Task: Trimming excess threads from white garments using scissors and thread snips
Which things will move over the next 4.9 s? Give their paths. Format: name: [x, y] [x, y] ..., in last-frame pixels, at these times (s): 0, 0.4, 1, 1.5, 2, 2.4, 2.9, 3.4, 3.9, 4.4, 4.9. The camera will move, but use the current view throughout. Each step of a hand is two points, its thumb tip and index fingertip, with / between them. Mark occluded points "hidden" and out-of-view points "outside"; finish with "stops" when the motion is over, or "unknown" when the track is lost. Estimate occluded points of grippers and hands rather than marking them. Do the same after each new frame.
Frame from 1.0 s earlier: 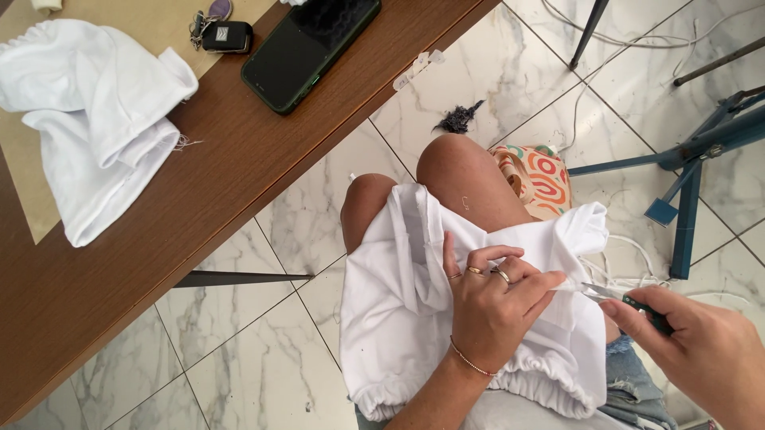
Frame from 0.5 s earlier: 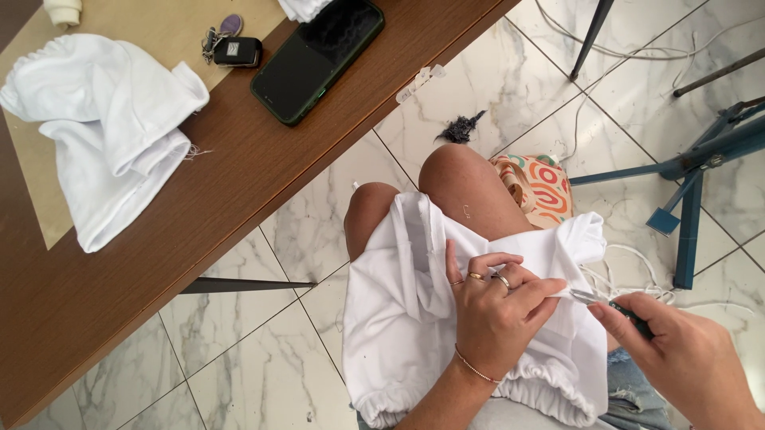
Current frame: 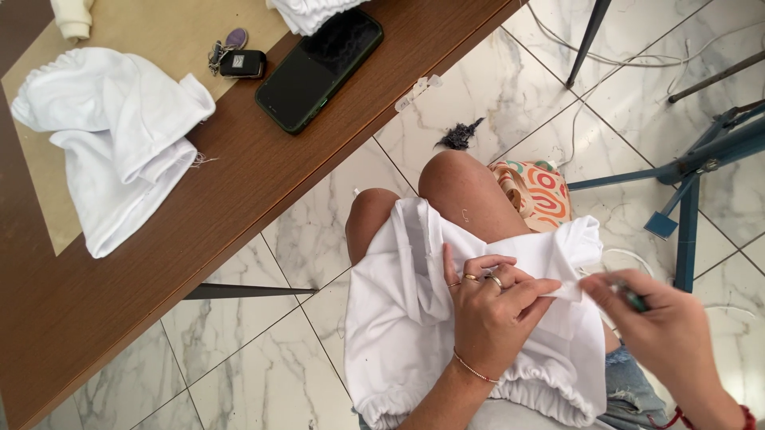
white shorts with elastic waistband: [451, 319] [459, 317] [451, 316] [443, 314] [444, 314] [443, 315] [471, 320] [470, 324] [453, 315] [437, 316] [442, 300]
green thread snips: [624, 294] [613, 299] [628, 273] [574, 304] [578, 305] [588, 302] [624, 192] [419, 55] [399, 47] [399, 47] hidden
left hand: [552, 288]/[555, 288] [567, 297]/[569, 284] [530, 296]/[538, 276] [519, 280]/[514, 282] [520, 276]/[515, 280] [517, 276]/[516, 280] [614, 397]/[621, 402] [400, 330]/[408, 295] [384, 281]/[377, 254] [325, 261]/[325, 261] [410, 386]/[394, 389]
right hand: [589, 290]/[593, 287] [568, 302]/[571, 304] [636, 276]/[597, 274] [560, 313]/[573, 303] [558, 314]/[573, 301] [575, 305]/[582, 297] [630, 206]/[651, 186] [441, 26]/[426, 52] [467, 212]/[471, 246] [495, 227]/[494, 231] [453, 349]/[440, 348]

